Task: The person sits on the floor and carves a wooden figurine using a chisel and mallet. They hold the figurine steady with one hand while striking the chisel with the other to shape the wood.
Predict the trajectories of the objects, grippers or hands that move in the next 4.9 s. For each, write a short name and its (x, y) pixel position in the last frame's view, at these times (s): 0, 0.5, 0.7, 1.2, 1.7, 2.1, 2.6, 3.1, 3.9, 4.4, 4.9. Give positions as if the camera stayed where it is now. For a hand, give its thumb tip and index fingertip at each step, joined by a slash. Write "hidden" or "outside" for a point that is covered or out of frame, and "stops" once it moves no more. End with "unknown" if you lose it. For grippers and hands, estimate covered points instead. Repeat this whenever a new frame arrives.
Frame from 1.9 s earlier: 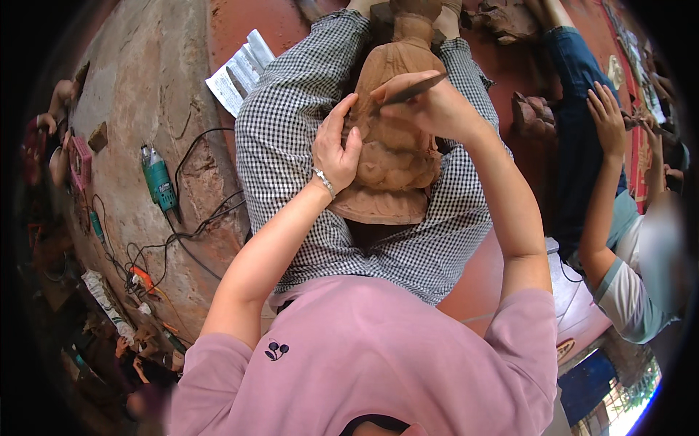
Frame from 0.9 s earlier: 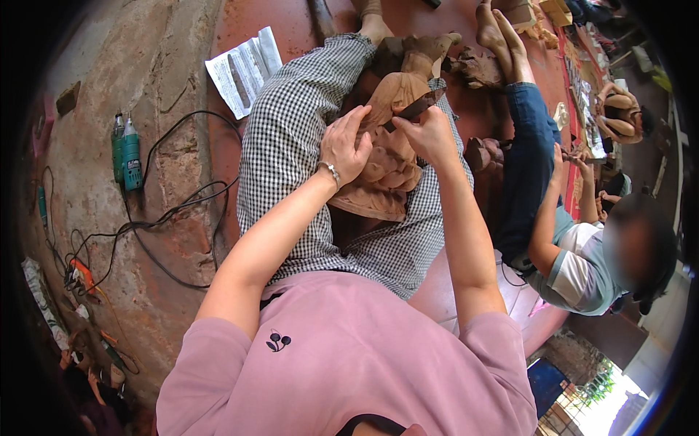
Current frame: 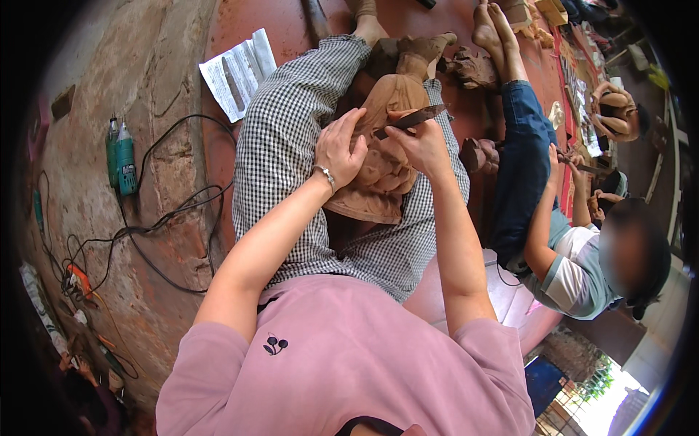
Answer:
flat dark metal carving blade: (411, 120) (416, 119) (411, 126) (414, 120) (435, 133) (398, 135) (378, 126) (376, 122) (397, 124) (400, 125) (412, 111)
right hand: (389, 127)/(390, 115) (386, 129)/(387, 116) (386, 134)/(385, 123) (392, 131)/(387, 121) (405, 129)/(402, 125) (381, 147)/(388, 134) (374, 141)/(387, 129) (374, 138)/(386, 123) (382, 140)/(396, 123) (381, 130)/(400, 122) (388, 126)/(402, 111)

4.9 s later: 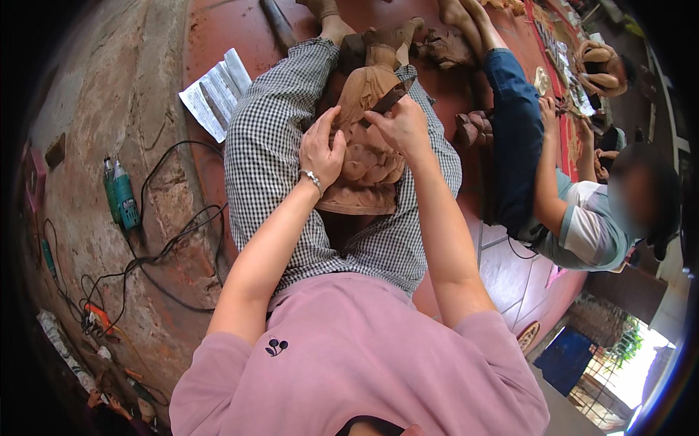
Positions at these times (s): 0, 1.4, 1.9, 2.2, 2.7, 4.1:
flat dark metal carving blade: (389, 100) (396, 122) (408, 110) (415, 117) (405, 142) (394, 108)
right hand: (367, 120)/(379, 103) (372, 127)/(375, 114) (380, 122)/(382, 106) (389, 121)/(391, 117) (377, 135)/(381, 137) (369, 120)/(382, 116)

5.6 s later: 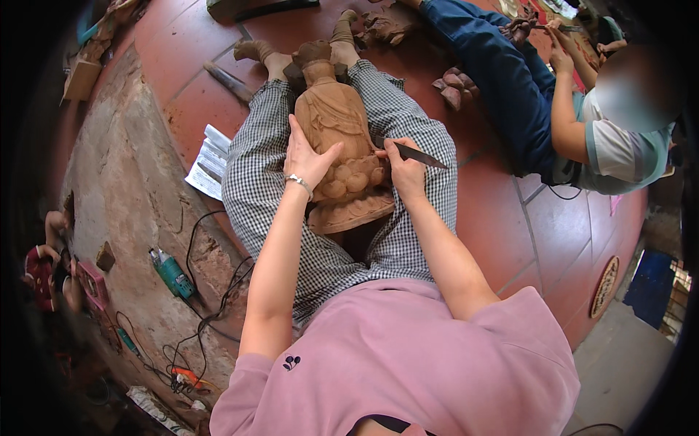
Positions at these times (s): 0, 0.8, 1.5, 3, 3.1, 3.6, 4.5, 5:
flat dark metal carving blade: (417, 156) (394, 148) (392, 129) (353, 118) (355, 110) (351, 115) (332, 126) (355, 109)
left hand: (338, 142)/(289, 114) (311, 125)/(282, 109) (292, 130)/(278, 124) (300, 138)/(279, 128) stops
right hand: (386, 140)/(386, 146) (373, 137)/(373, 143) (365, 135)/(364, 135) (335, 140)/(339, 127) (335, 135)/(341, 125) (328, 140)/(334, 127) (318, 143)/(336, 133) (334, 129)/(340, 121)

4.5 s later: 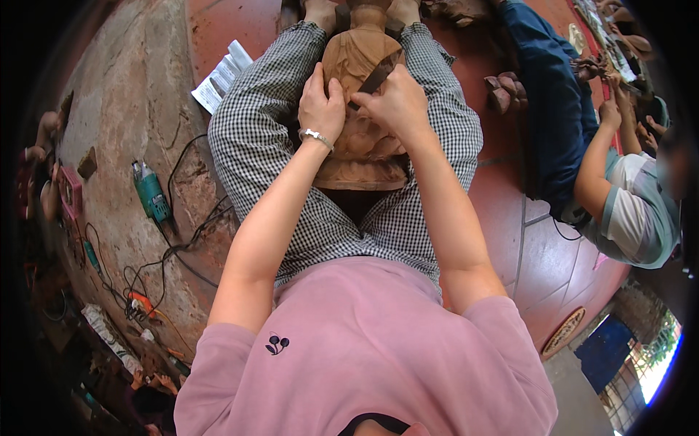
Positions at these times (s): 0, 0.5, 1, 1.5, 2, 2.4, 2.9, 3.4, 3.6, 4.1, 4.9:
flat dark metal carving blade: (376, 78) (406, 70) (393, 91) (419, 74) (419, 88) (418, 91) (392, 85) (436, 86) (451, 110) (420, 107) (416, 105)
right hand: (355, 91)/(377, 87) (377, 82)/(384, 76) (367, 100)/(378, 83) (384, 91)/(387, 76) (386, 98)/(385, 92) (383, 101)/(383, 95) (367, 104)/(376, 93) (411, 77)/(404, 84) (426, 96)/(420, 99) (388, 110)/(396, 105) (388, 107)/(394, 96)

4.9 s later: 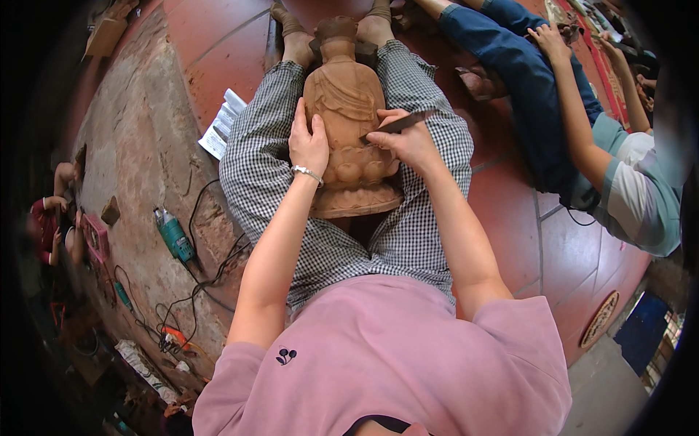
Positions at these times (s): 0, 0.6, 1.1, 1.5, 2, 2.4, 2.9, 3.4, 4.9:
flat dark metal carving blade: (400, 124) (410, 116) (391, 127) (388, 122) (388, 106) (387, 103) (384, 116) (395, 116) (411, 110)
right hand: (372, 131)/(378, 119) (377, 121)/(380, 120) (357, 135)/(367, 129) (360, 130)/(371, 130) (362, 119)/(374, 122) (360, 118)/(375, 118) (351, 128)/(360, 126) (364, 124)/(371, 125) (381, 124)/(379, 113)

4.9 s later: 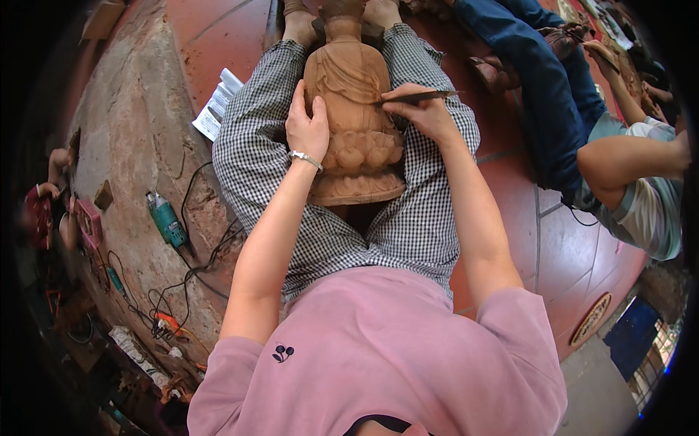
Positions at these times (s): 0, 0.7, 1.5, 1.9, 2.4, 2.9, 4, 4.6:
flat dark metal carving blade: (418, 97) (433, 106) (405, 104) (402, 107) (391, 87) (398, 89) (389, 78) (384, 98)
right hand: (385, 110)/(384, 98) (396, 116)/(401, 112) (383, 122)/(374, 112) (380, 123)/(378, 111) (375, 108)/(372, 98) (374, 112)/(374, 102) (371, 103)/(368, 92) (370, 113)/(367, 103)

